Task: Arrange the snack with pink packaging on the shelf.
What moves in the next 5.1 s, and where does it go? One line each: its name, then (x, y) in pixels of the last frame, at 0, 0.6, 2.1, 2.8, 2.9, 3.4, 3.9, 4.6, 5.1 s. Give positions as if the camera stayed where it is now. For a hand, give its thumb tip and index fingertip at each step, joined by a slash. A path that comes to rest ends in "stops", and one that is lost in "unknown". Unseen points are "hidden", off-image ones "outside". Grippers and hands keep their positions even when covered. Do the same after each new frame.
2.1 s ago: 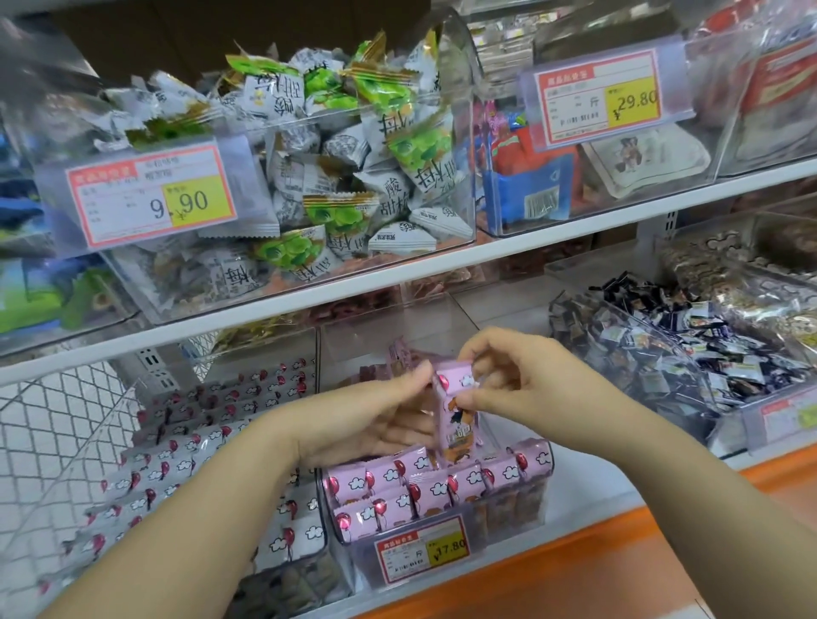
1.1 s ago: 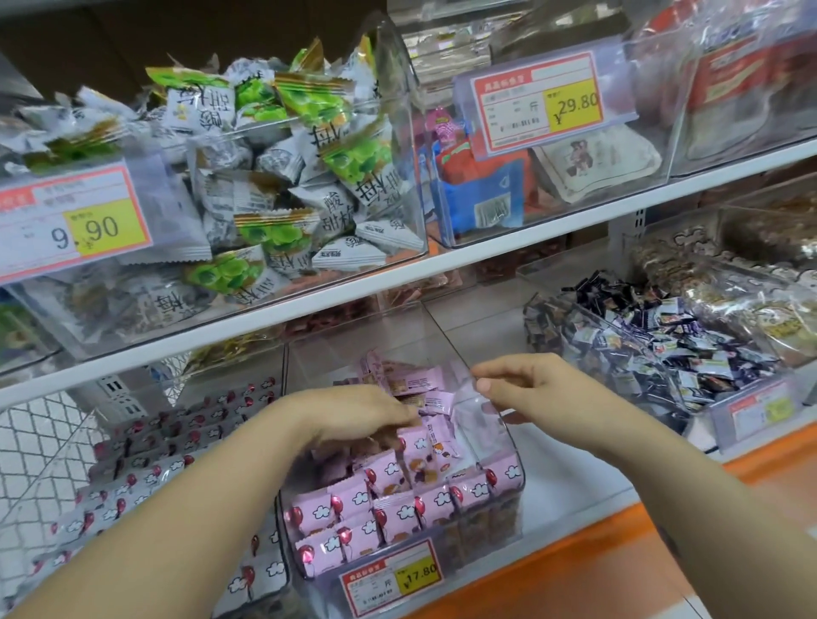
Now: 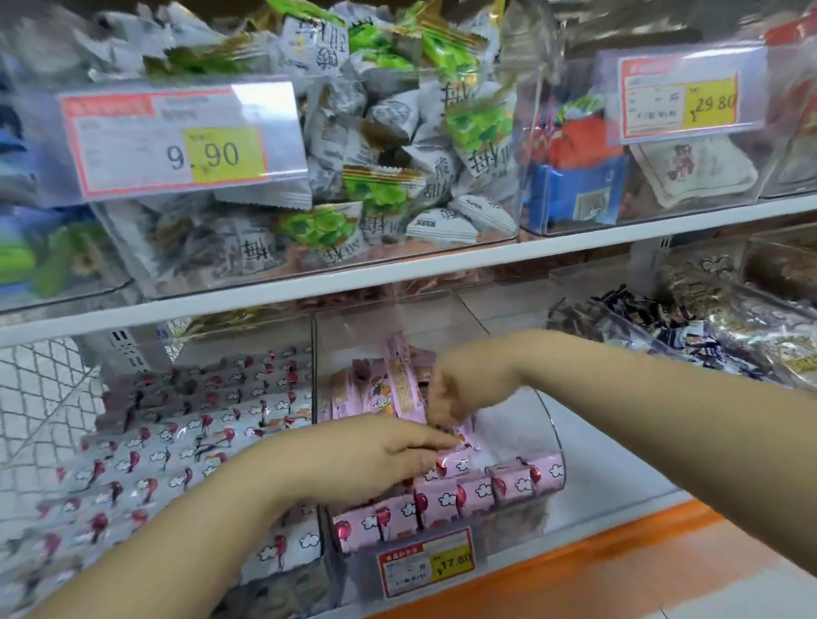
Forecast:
pink snack packet: (457, 431) (459, 461) (489, 450) stops
pink snack packet: hidden hidden (449, 391) (442, 380) (452, 364) (544, 374) (528, 401) (527, 439) (527, 439)
left hand: (444, 447)/(473, 433) (436, 445)/(456, 450) (452, 460)/(479, 429) (447, 462)/(477, 431) (449, 461)/(477, 430) (462, 457)/(486, 440) (479, 446)/(487, 433) (492, 398)/(502, 429) (435, 383)/(459, 402)
right hand: (452, 415)/(438, 433) (476, 456)/(460, 432) (452, 398)/(413, 388) (446, 350)/(416, 361) (470, 340)/(438, 344) (541, 370)/(539, 367) (515, 392)/(500, 342) (510, 381)/(492, 391) (505, 368)/(501, 392)

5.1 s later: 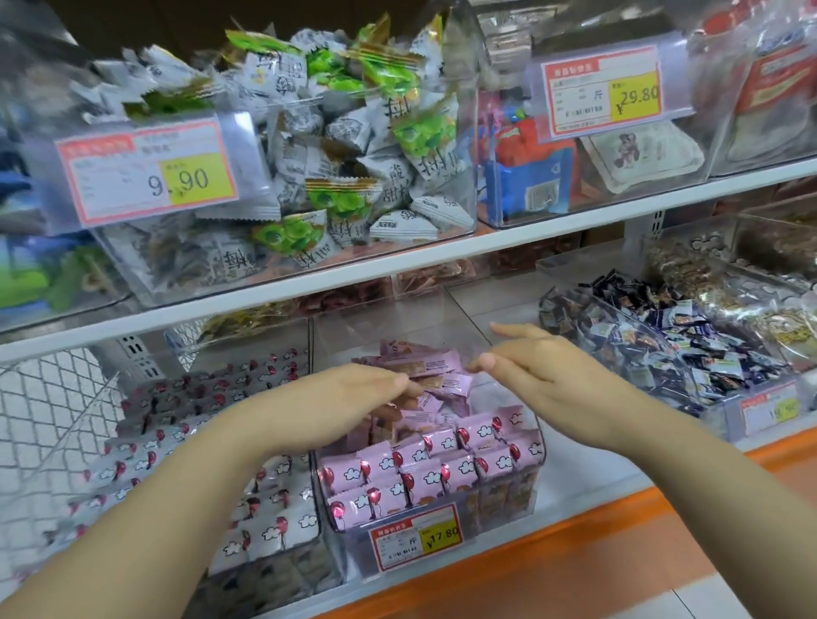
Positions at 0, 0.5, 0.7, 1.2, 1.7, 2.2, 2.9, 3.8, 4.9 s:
pink snack packet: hidden (379, 419) (383, 421) (350, 408) (339, 445) stops
pink snack packet: hidden (407, 422) (407, 422) (407, 422) (407, 422) (407, 422) (416, 421) (360, 436) (365, 444)
left hand: (413, 371)/(438, 388) (299, 408)/(322, 391) (292, 407)/(312, 390) (300, 405)/(316, 385) (317, 413)/(341, 430) (344, 424)/(349, 440) (338, 415)/(344, 437) (326, 401)/(369, 409) (338, 407)/(366, 419)
right hand: (476, 354)/(480, 377) (379, 395)/(394, 400) (371, 417)/(383, 398) (343, 400)/(348, 370) (362, 417)/(343, 411) (404, 383)/(396, 394) (406, 430)/(415, 413) (371, 403)/(362, 426) (383, 397)/(383, 415)

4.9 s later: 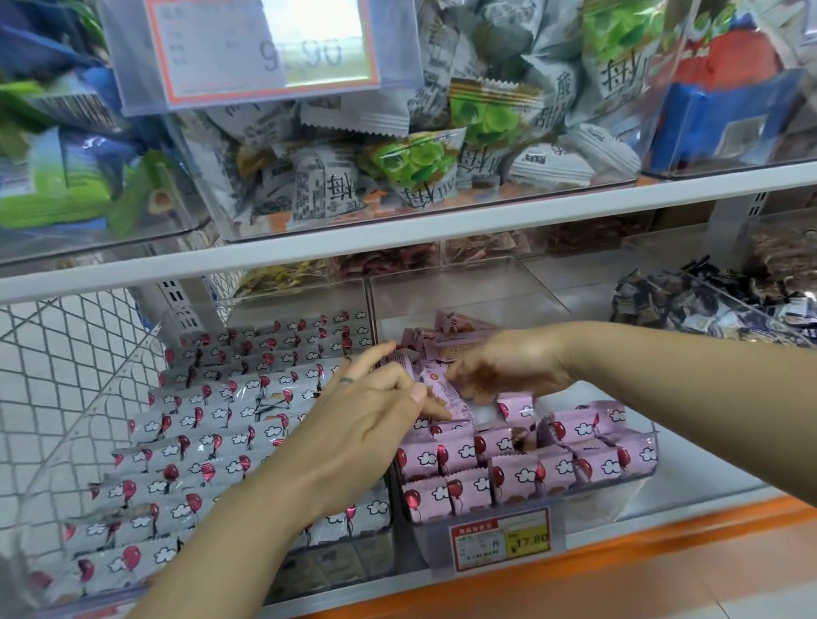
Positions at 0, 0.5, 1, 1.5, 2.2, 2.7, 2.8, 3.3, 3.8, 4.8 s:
pink snack packet: hidden hidden hidden (486, 381) (472, 376) (444, 382) (474, 397) (460, 367) (484, 406) (493, 413)
left hand: (425, 384)/(439, 398) (436, 383)/(451, 391) (460, 406)/(448, 405) (460, 384)/(480, 378) (453, 374)/(490, 369) (437, 385)/(482, 381) (435, 386)/(480, 382) (439, 370)/(450, 385) (460, 363)/(491, 353) (480, 391)/(486, 388)
right hand: (451, 375)/(445, 393) (462, 403)/(443, 416) (480, 406)/(455, 409) (513, 406)/(510, 432) (498, 378)/(488, 398) (454, 404)/(447, 417) (458, 384)/(446, 397) (506, 411)/(472, 393) (464, 373)/(449, 390) (475, 364)/(490, 360)

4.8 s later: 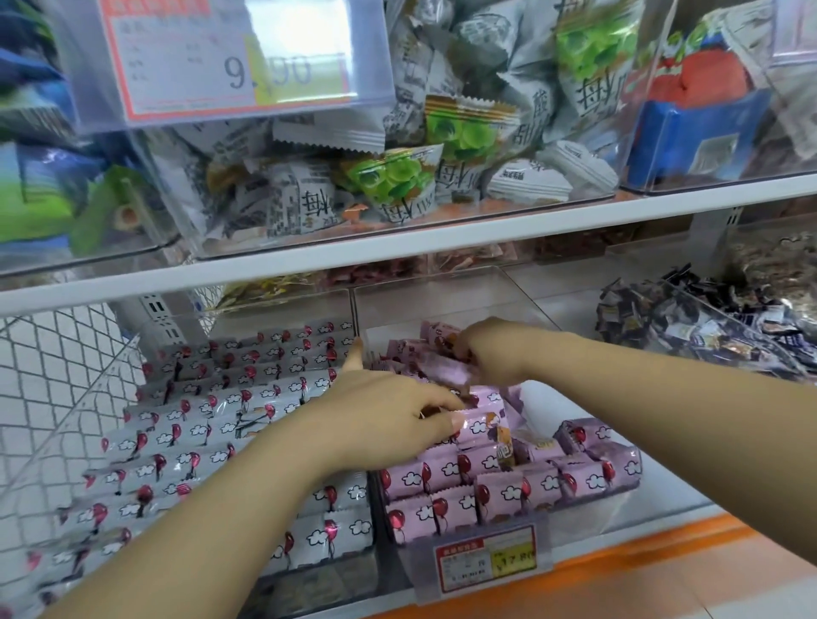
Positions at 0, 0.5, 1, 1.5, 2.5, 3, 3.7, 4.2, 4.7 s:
pink snack packet: (539, 447) (542, 446) (547, 445) (560, 438) stops
pink snack packet: hidden hidden hidden hidden (443, 383) (431, 385) (518, 351) (506, 414) (504, 412)
left hand: (464, 404)/(471, 400) (470, 407)/(474, 403) (492, 404)/(516, 411) (489, 428)/(523, 405) (496, 426)/(535, 420) unknown
right hand: (461, 375)/(476, 370) (492, 424)/(478, 424) (492, 407)/(489, 427) (491, 413)/(500, 433) (469, 357)/(450, 358) (445, 375)/(413, 382) (523, 355)/(488, 274) (472, 394)/(512, 399) (484, 379)/(524, 399)

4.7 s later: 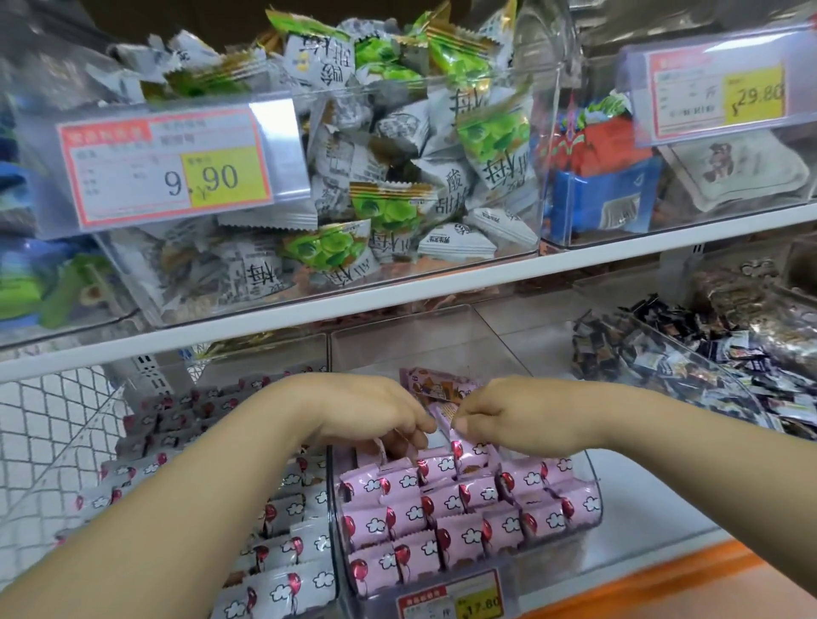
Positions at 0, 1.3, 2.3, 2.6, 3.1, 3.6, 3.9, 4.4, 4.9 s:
pink snack packet: hidden (417, 428) (509, 444) stops
pink snack packet: hidden hidden hidden hidden (453, 423) (450, 421) (479, 397) (520, 398) (538, 438)
left hand: (407, 420)/(438, 430) (406, 436)/(417, 424) (532, 440)/(481, 450) (516, 426)/(494, 440) (439, 420)/(456, 406) (432, 422)/(440, 414) (472, 378)/(473, 374) (546, 352)/(512, 390) (531, 414)/(515, 426)
right hand: (447, 420)/(485, 439) (527, 383)/(514, 374) (532, 387)/(513, 373) (532, 390)/(511, 371) (531, 392)/(515, 376) (533, 391)/(516, 374) (532, 391)/(514, 375) (543, 386)/(515, 376) (529, 406)/(517, 402)

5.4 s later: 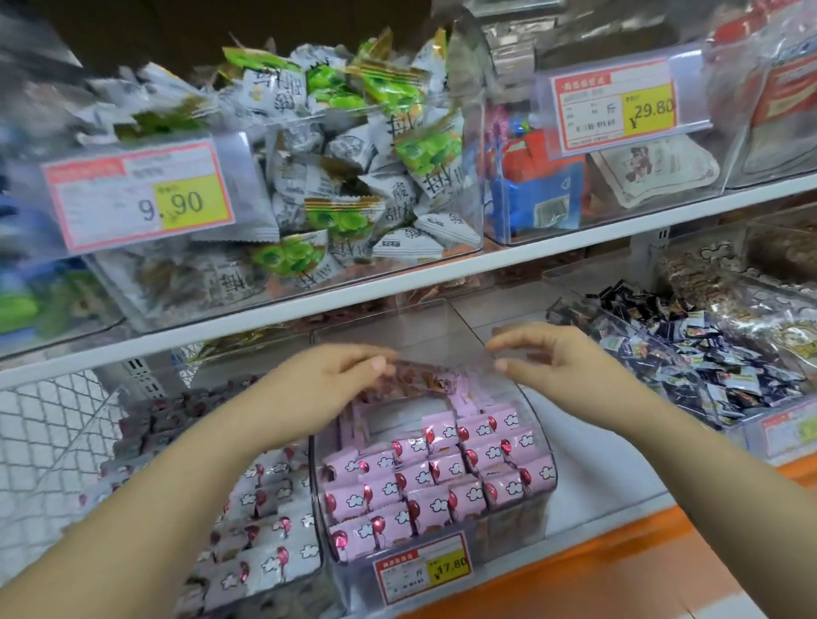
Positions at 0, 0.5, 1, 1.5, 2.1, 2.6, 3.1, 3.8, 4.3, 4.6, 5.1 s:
pink snack packet: (354, 425) (354, 425) (355, 412) (346, 410) (338, 432) (342, 445) stops
pink snack packet: hidden hidden hidden hidden hidden hidden hidden (376, 393) (363, 435) (365, 439) (368, 441)
pink snack packet: hidden hidden hidden hidden hidden hidden hidden hidden (357, 385) (357, 385) (401, 382)
left hand: (391, 360)/(409, 354) (298, 432)/(315, 414) (295, 436)/(314, 415) (297, 437)/(313, 417) (315, 407)/(333, 392) (313, 416)/(340, 432) (308, 421)/(338, 436) (311, 422)/(337, 436) (308, 420)/(338, 432) (341, 415)/(371, 422) (341, 414)/(371, 423)
right hand: (489, 362)/(478, 349) (346, 382)/(349, 389) (343, 415)/(340, 416) (337, 396)/(341, 390) (326, 416)/(335, 420) (362, 396)/(359, 417) (342, 390)/(343, 420) (375, 387)/(378, 370) (359, 439)/(359, 431) (382, 400)/(361, 423) (412, 384)/(403, 356)

